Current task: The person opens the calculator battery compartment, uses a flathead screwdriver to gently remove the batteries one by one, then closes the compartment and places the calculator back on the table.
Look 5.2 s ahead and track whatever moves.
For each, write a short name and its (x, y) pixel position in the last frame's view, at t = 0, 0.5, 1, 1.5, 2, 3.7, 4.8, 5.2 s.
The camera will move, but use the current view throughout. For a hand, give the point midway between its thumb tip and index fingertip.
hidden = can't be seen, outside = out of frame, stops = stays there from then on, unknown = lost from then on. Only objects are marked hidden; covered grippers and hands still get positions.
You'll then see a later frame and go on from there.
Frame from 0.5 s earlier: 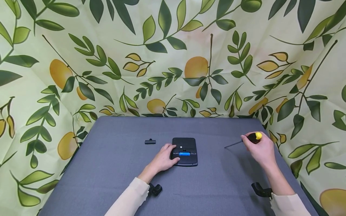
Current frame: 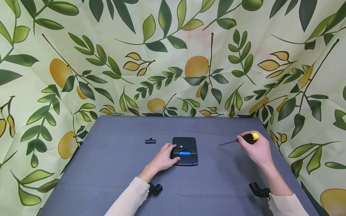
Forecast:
black and yellow screwdriver: (240, 140) (233, 140) (227, 140) (220, 141) (216, 142) (213, 144) (220, 144) (222, 143)
right hand: (243, 138) (236, 138) (230, 138) (224, 139) (218, 141) (216, 142) (223, 142) (225, 142)

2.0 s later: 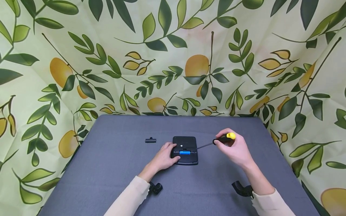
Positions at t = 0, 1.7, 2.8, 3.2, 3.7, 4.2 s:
black and yellow screwdriver: (216, 142) (213, 143) (220, 143) (223, 142) stops
right hand: (219, 140) (216, 142) (223, 141) (225, 141) stops

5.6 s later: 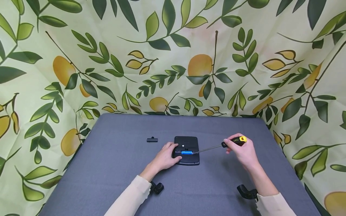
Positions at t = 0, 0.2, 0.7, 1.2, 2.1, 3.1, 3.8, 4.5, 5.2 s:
black and yellow screwdriver: (224, 145) (224, 145) (224, 144) (223, 144) (224, 144) (225, 144) (229, 143) (230, 140) (234, 137)
right hand: (229, 142) (229, 142) (230, 142) (228, 142) (229, 141) (230, 141) (235, 141) (236, 139) (238, 135)

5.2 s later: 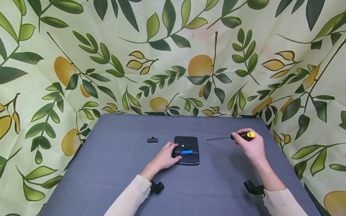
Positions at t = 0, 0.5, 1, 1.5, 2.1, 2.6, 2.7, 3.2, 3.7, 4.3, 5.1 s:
black and yellow screwdriver: (234, 137) (240, 135) (245, 134) (249, 135) (248, 135) (249, 136) (250, 136) (248, 141) (246, 145) (244, 150) (243, 153)
right hand: (238, 135) (244, 133) (251, 132) (255, 133) (255, 134) (257, 134) (259, 135) (255, 141) (253, 148) (249, 153) (248, 156)

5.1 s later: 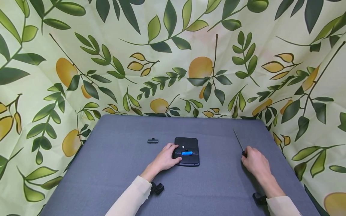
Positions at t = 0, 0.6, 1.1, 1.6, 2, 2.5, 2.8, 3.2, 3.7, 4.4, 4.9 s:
right hand: (248, 158) (248, 159) (247, 155) (242, 152) (233, 151) (225, 151) (219, 151) (213, 151) (205, 152) (197, 153) (194, 154)

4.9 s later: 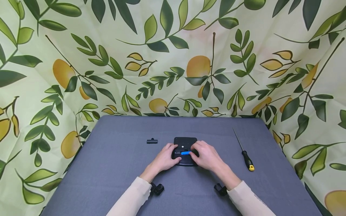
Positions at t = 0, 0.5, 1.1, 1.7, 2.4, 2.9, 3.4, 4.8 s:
blue battery: (186, 153) (186, 153) (186, 153) (187, 153) (186, 153) (187, 153) (189, 152) (196, 149)
right hand: (193, 154) (190, 154) (188, 155) (188, 155) (188, 155) (189, 154) (191, 154) (199, 150)

